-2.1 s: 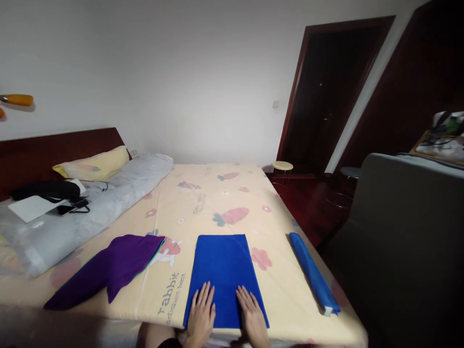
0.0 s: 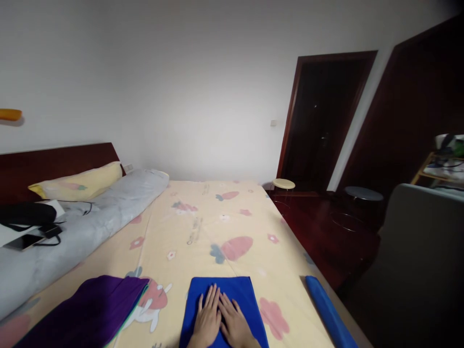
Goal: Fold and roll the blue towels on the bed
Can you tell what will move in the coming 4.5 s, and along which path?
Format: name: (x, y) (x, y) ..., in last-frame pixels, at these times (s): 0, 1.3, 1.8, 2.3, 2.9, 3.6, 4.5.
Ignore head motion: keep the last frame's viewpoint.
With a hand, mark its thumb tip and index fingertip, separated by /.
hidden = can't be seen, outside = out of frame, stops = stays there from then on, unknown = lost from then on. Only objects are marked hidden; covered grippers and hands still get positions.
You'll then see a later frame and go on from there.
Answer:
royal blue towel: (223, 317) hidden (224, 347) (223, 342) (224, 341) (223, 341) (222, 329)

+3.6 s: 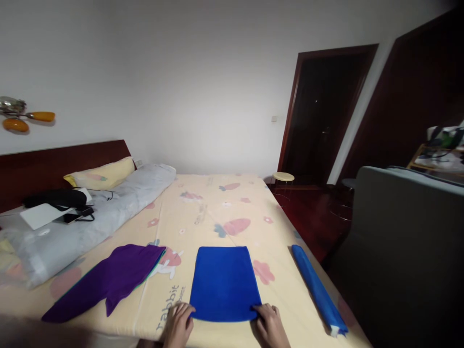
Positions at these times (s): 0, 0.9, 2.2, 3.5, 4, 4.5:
royal blue towel: (225, 284) (224, 278) (227, 288) (226, 293) (224, 294) (222, 297)
left hand: (187, 317)/(196, 311) (191, 311)/(199, 297) (220, 320)/(224, 302) (213, 314)/(221, 298) (191, 320)/(200, 300) (189, 301)/(192, 295)
right hand: (258, 315)/(251, 306) (255, 313)/(249, 301) (234, 318)/(229, 305) (237, 312)/(231, 303) (258, 312)/(252, 298) (257, 289)/(254, 283)

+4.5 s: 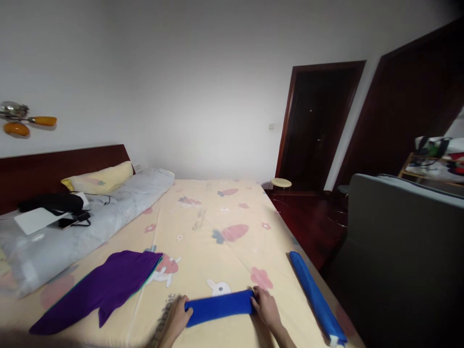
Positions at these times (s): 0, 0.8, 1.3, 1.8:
royal blue towel: (220, 306) (219, 304) (221, 286) (228, 310)
left hand: (186, 311)/(189, 305) (197, 331)/(208, 303) (196, 307)/(201, 292) (230, 342)/(232, 321)
right hand: (255, 298)/(252, 291) (250, 309)/(246, 296) (245, 283)/(239, 274) (231, 304)/(225, 290)

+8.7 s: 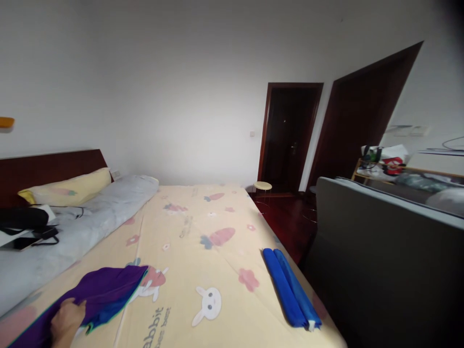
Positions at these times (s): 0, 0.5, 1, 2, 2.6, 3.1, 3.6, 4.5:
purple towel: hidden hidden (161, 304) (195, 321) (192, 326) (192, 327) (214, 314) (209, 288)

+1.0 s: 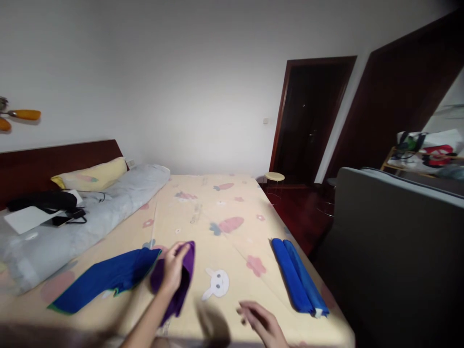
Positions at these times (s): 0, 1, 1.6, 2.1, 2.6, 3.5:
purple towel: (174, 278) (204, 296) (201, 300) (201, 301) (222, 292) (218, 270)
left hand: (189, 245)/(188, 245) (228, 318)/(226, 308) (233, 318)/(225, 323) (227, 315)/(222, 327) (163, 271)/(161, 273) (135, 237)/(131, 239)
right hand: (244, 302)/(236, 301) (224, 316)/(225, 319) (230, 309)/(230, 314) (235, 311)/(235, 315) (285, 264)/(285, 268) (310, 233)/(308, 234)

